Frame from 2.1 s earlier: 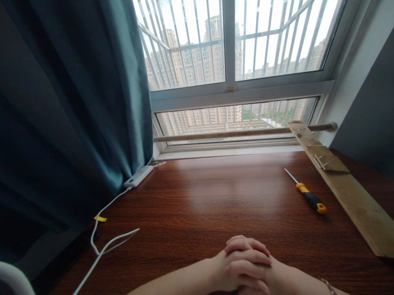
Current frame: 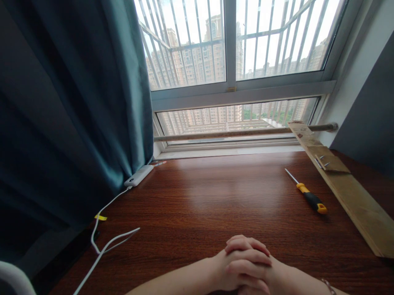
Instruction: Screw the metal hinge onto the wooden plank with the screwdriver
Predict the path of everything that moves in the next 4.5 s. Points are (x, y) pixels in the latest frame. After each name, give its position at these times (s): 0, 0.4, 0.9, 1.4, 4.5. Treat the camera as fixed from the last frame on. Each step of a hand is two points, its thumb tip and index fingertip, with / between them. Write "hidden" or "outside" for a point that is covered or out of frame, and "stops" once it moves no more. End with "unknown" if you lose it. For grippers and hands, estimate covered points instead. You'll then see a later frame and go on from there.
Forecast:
left hand: (243, 239)/(236, 230) (240, 245)/(233, 232) (244, 238)/(241, 229) (245, 235)/(248, 237) unknown

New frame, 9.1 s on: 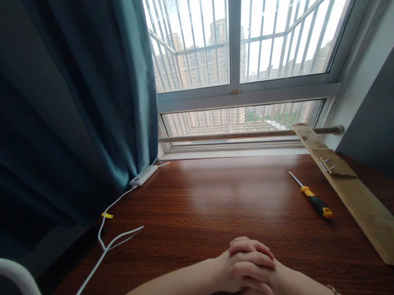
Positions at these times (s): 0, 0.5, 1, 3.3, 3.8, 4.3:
left hand: (249, 239)/(250, 234) (243, 250)/(235, 232) (252, 237)/(253, 234) unknown
right hand: outside/(231, 274) outside/(231, 275) outside/(231, 273) outside/(231, 262) outside/(229, 264) outside/(228, 271)

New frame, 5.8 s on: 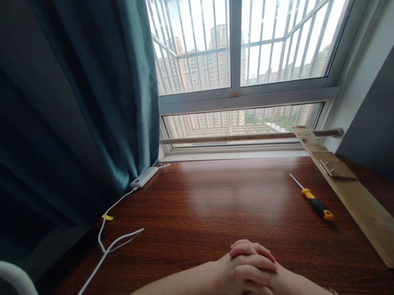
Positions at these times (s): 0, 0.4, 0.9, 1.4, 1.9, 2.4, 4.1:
left hand: (259, 245)/(261, 249) (252, 251)/(254, 253) (251, 243)/(248, 236) (249, 244)/(247, 236) (255, 246)/(258, 253) (249, 245)/(247, 237) (258, 252)/(259, 247)
right hand: (248, 291)/(233, 270) (255, 258)/(252, 267) (253, 259)/(256, 262) (247, 286)/(232, 274) (248, 284)/(235, 275) (257, 259)/(251, 261) (254, 260)/(267, 258)

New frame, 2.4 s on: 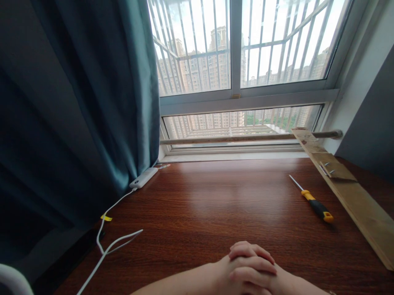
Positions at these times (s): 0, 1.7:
left hand: (249, 247)/(247, 238) (257, 253)/(258, 249)
right hand: (257, 261)/(251, 262) (253, 261)/(267, 259)

